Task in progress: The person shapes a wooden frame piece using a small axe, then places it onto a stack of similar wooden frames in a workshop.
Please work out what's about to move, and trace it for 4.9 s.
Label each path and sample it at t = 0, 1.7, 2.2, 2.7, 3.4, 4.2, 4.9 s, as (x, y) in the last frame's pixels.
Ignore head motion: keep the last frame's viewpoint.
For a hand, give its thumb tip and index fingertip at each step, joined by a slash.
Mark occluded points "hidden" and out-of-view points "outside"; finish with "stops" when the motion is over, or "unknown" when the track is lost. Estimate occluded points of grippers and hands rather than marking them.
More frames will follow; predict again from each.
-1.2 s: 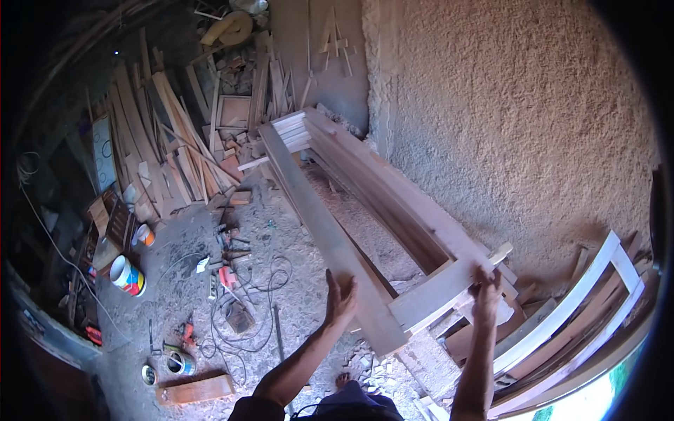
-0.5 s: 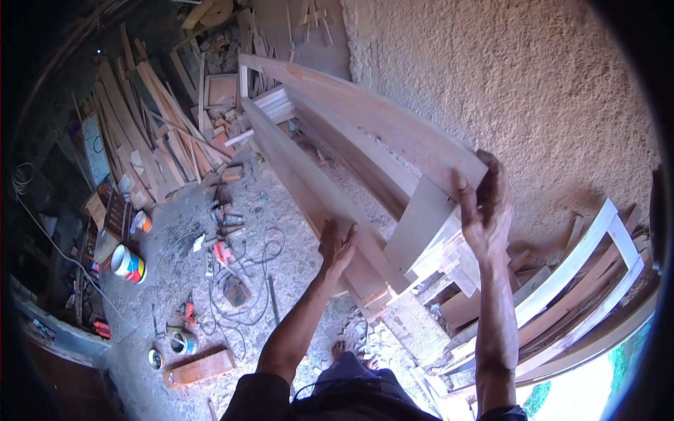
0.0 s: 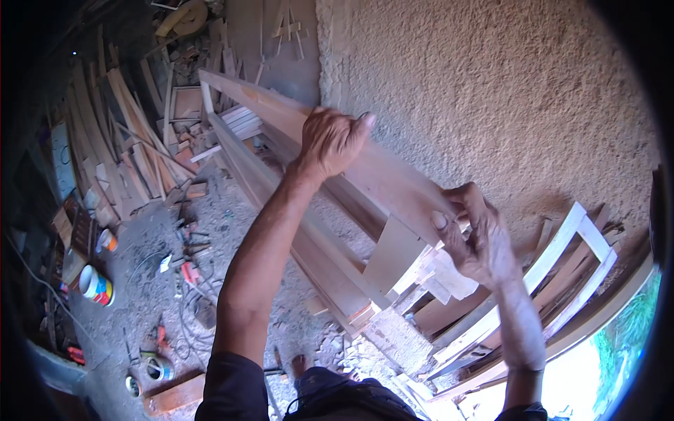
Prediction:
long rectangular wooden frame: (321, 198) (325, 205) (339, 190) (346, 183) (362, 178) (344, 202) (366, 207)
right hand: (430, 211)/(444, 186) (448, 379)/(453, 371) outside (255, 405)/(256, 404) (389, 330)/(408, 324) (351, 329)/(362, 331) (343, 320)/(363, 320)

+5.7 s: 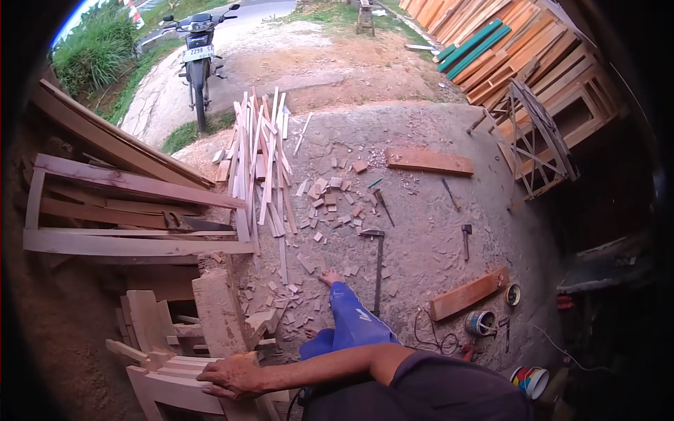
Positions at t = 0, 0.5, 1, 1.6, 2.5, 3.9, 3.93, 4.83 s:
long rectangular wooden frame: (179, 400) outside outside outside outside outside outside outside
small axe with wooden handle: (467, 239) (467, 239) (467, 239) (467, 239) (465, 241) (226, 319) (222, 323) (178, 330)
left hand: outside (142, 367)/(125, 351) (421, 310)/(415, 307) (461, 272)/(455, 263) (477, 273)/(470, 269) outside outside unknown
right hand: (209, 391)/(203, 379) (301, 321)/(296, 309) (434, 268)/(431, 268) (471, 267)/(469, 269) (466, 246)/(465, 246) (246, 351)/(239, 335) (243, 353)/(235, 337) (199, 369)/(188, 353)

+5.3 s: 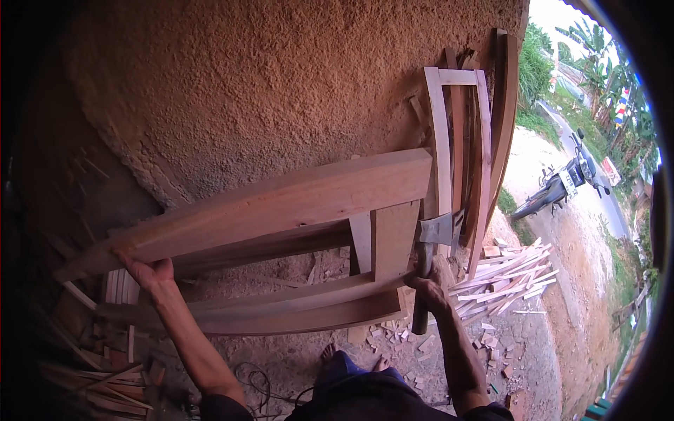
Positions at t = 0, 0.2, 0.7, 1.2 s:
long rectangular wooden frame: (269, 250) (265, 257) (269, 261) (270, 264)
small axe with wooden handle: (428, 258) (427, 260) (510, 165) (440, 158)
left hand: (115, 248)/(126, 235) (117, 237)/(115, 238) (241, 198)/(238, 215) (238, 203)/(236, 219)
right hand: (407, 279)/(414, 267) (406, 281)/(412, 269) (479, 212)/(493, 169) (485, 184)/(471, 154)

